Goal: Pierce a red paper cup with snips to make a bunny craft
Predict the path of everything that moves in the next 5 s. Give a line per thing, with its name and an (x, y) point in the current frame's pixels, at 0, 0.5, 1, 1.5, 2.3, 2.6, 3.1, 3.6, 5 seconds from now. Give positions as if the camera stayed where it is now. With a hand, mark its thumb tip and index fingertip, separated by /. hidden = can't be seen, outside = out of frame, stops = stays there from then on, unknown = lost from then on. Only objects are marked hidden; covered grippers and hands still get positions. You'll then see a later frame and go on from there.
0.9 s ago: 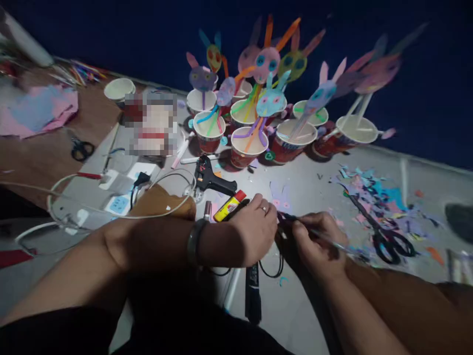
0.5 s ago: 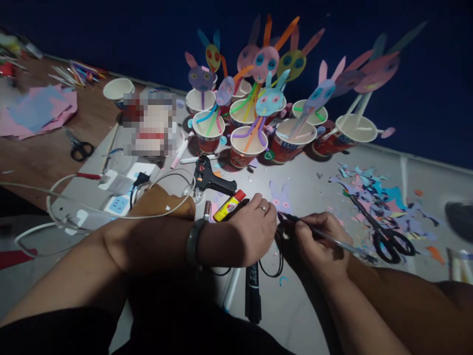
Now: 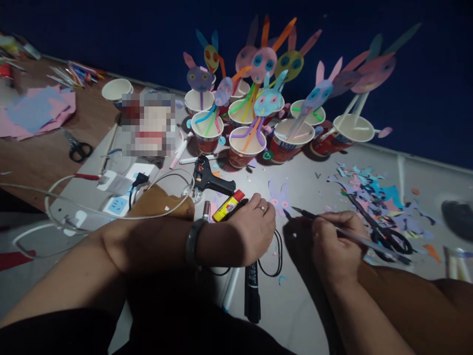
black and clear pen: (318, 232) (318, 232) (323, 232) (332, 229) (326, 226) stops

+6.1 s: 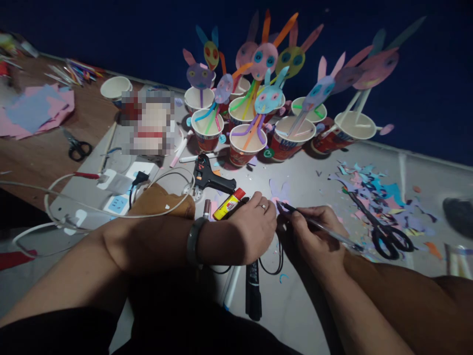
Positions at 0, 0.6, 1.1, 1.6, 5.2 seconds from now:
left hand: (270, 232)/(273, 210) (270, 231)/(273, 209) (270, 233)/(272, 212) (270, 234)/(270, 216) (198, 317)/(212, 299)

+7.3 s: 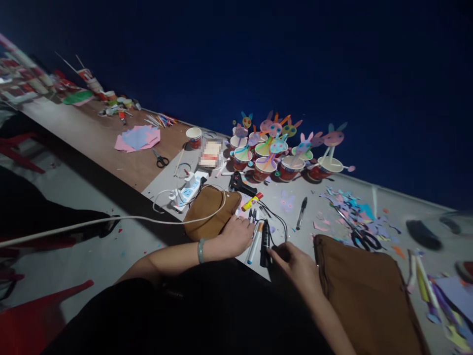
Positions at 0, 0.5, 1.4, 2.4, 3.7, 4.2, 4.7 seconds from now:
yellow and red lighter: (252, 202) (252, 202) (252, 202) (260, 191) (257, 190) (266, 202) (262, 204)
left hand: (253, 239)/(251, 230) (250, 229)/(246, 227) (263, 255)/(258, 243) (258, 196)/(258, 190) (252, 195)/(251, 190) (262, 202)/(266, 191) (288, 203)/(287, 196)
right hand: (269, 247)/(277, 252) (263, 246)/(268, 253) (340, 222)/(344, 226) (297, 215)/(299, 220) (312, 209)/(309, 206) outside outside

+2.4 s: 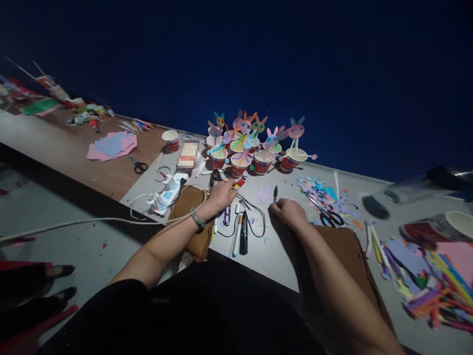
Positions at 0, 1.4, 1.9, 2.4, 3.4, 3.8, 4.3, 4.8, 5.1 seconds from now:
stack of red paper cups: (439, 231) (439, 231) (447, 225) (450, 230) (371, 212) (363, 208) (364, 201) (343, 206) (357, 209)
yellow and red lighter: (237, 185) (234, 185) (243, 195) (240, 198) (233, 203) stops
left hand: (236, 191)/(236, 185) (231, 190)/(230, 186) (240, 196)/(243, 185) (262, 194)/(261, 187) (360, 221)/(367, 213) (350, 213)/(348, 215) (346, 210)/(336, 210) (330, 216)/(322, 214) (331, 213)/(318, 210)
right hand: (273, 204)/(276, 209) (284, 197)/(282, 195) (451, 226)/(468, 233) (455, 209)/(455, 225) unknown

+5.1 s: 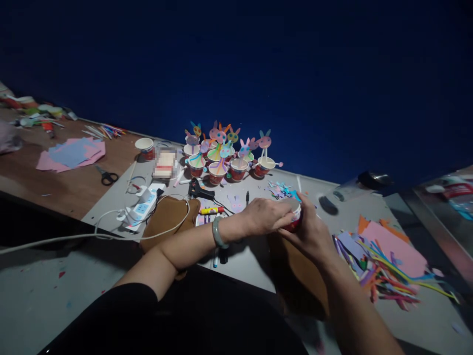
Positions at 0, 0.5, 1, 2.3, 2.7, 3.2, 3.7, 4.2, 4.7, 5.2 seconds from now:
red paper cup: (291, 214) hidden hidden (248, 209) (247, 209) (245, 208) (245, 207) (243, 205) (233, 182) (227, 161)
stack of red paper cups: (313, 212) (332, 216) (316, 227) (314, 227) (302, 218) (297, 206) (309, 197) (318, 174) stops
large black scissors: (294, 214) (294, 214) (294, 214) (294, 214) (294, 214) (294, 214) (294, 214) (294, 214) (289, 209) (290, 203)
left hand: (295, 216)/(286, 213) (273, 216)/(273, 210) (291, 238)/(292, 224) (237, 205)/(235, 207) (234, 203)/(234, 206) (233, 201)/(233, 204) (233, 199)/(233, 202) (231, 197)/(231, 201) (220, 184)/(221, 185) (216, 167)/(215, 166)
right hand: (279, 223)/(297, 192) (303, 223)/(326, 200) (302, 235)/(319, 211) (298, 226)/(324, 217) (291, 220)/(306, 209) (291, 210)/(304, 193) (302, 200)/(318, 190) (309, 172)/(332, 167) (294, 217)/(302, 217) (304, 212)/(310, 213)

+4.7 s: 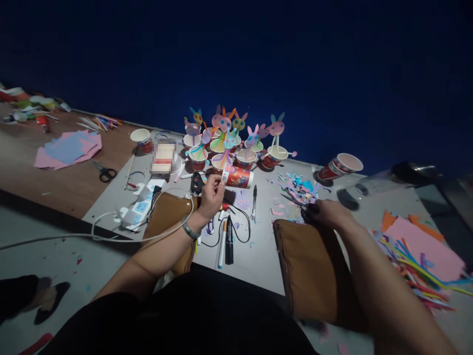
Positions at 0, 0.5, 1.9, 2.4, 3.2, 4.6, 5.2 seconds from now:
red paper cup: (238, 177) (231, 155) (239, 163) (242, 161) (250, 165) (242, 160) (240, 159)
large black scissors: (302, 205) (304, 201) (238, 237) stops
small dark snips: (211, 226) (211, 226) hidden (216, 225) (277, 169) (245, 180) (245, 178)
left hand: (223, 181)/(225, 181) (218, 162)/(217, 161) (235, 170)/(234, 169) (238, 166)/(236, 167) (255, 154)/(250, 149) (243, 148)/(244, 151) (244, 149)/(240, 151)
right hand: (306, 212)/(316, 212) (320, 209)/(327, 210) (207, 222)/(215, 221) (227, 230)/(231, 234) (269, 181)/(271, 181) (246, 182)/(247, 199) (246, 183)/(245, 198)

